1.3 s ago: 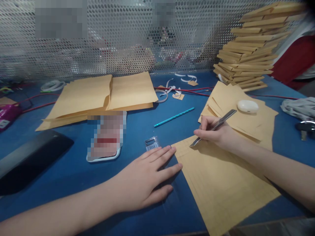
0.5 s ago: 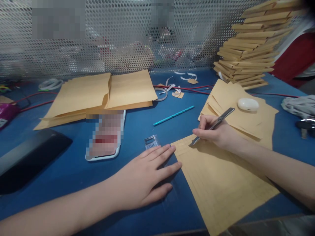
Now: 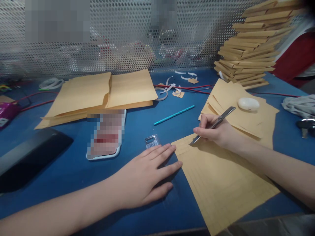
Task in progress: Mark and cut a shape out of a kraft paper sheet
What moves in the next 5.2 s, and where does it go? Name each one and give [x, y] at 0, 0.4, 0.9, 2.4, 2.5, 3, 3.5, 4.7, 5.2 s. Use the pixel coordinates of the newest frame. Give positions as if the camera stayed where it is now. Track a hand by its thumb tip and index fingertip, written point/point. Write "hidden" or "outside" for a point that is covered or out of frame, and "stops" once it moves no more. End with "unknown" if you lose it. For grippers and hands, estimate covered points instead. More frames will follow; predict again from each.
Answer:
metal craft knife: [214, 125] [212, 123] [204, 115] [203, 119] [203, 119] [203, 118] [205, 116] [192, 118] [193, 112]
right hand: [192, 129]/[206, 132] [191, 127]/[205, 130] [185, 124]/[198, 122] [189, 127]/[198, 125] [189, 127]/[198, 125] [190, 127]/[199, 124] [189, 122]/[200, 121] [180, 115]/[187, 123] [179, 116]/[187, 120]

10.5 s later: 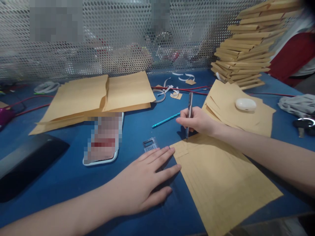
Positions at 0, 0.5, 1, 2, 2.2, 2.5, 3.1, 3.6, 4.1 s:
metal craft knife: [189, 116] [200, 106] [232, 140] [220, 149] [220, 148] [220, 149] [221, 152] [222, 152] [224, 152]
right hand: [176, 121]/[187, 125] [191, 95]/[194, 114] [200, 139]/[204, 137] [194, 144]/[191, 144] [194, 144]/[191, 144] [195, 145]/[191, 145] [197, 145]/[193, 150] [199, 145]/[195, 150] [200, 145]/[196, 151]

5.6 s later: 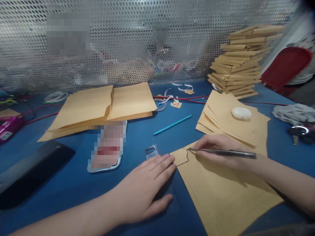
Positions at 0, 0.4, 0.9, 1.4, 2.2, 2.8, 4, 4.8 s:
metal craft knife: [222, 153] [226, 150] [226, 152] [212, 139] [197, 100] [214, 131] hidden [228, 148]
marked kraft paper sheet: [225, 187] [225, 187] [225, 187] [225, 187] [225, 187] [225, 187] [206, 198] [197, 192]
small kraft paper cutout: [180, 157] [173, 151] [171, 148] [170, 145] [184, 105] [188, 106] stops
clear plastic ruler: [152, 153] [152, 153] [152, 153] [152, 153] [152, 153] [163, 187] [148, 155] [148, 155]
right hand: [197, 152]/[196, 153] [198, 147]/[196, 147] [198, 149]/[194, 150] [194, 137]/[191, 138] [188, 103]/[189, 100] [197, 134]/[201, 134] unknown

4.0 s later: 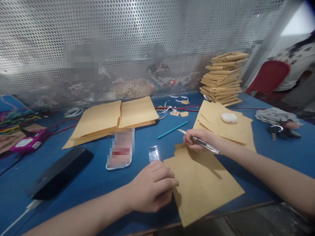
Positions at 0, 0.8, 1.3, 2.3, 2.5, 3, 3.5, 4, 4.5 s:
metal craft knife: hidden [215, 143] [215, 148] [215, 150] [215, 150] [216, 150] [216, 150] [219, 150] [219, 150]
left hand: [171, 186]/[181, 187] [186, 191]/[184, 178] [187, 168]/[190, 162] [185, 166]/[189, 163] [185, 166]/[189, 163] [184, 167]/[190, 162] [185, 167]/[190, 163] stops

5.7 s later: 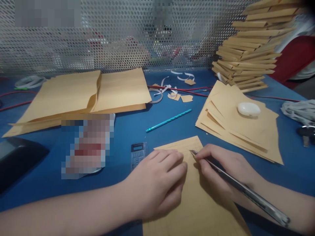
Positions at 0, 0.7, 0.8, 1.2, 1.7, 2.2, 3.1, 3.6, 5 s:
metal craft knife: [238, 186] [223, 196] [223, 196] [223, 196] [223, 198] [251, 173] [228, 141] [229, 143] [232, 141]
right hand: [203, 161]/[198, 164] [204, 172]/[200, 180] [204, 173]/[201, 181] [205, 173]/[201, 181] [205, 174]/[202, 181] [207, 156]/[203, 147] [202, 139]/[217, 145] [203, 140]/[216, 146] [207, 144]/[220, 146]

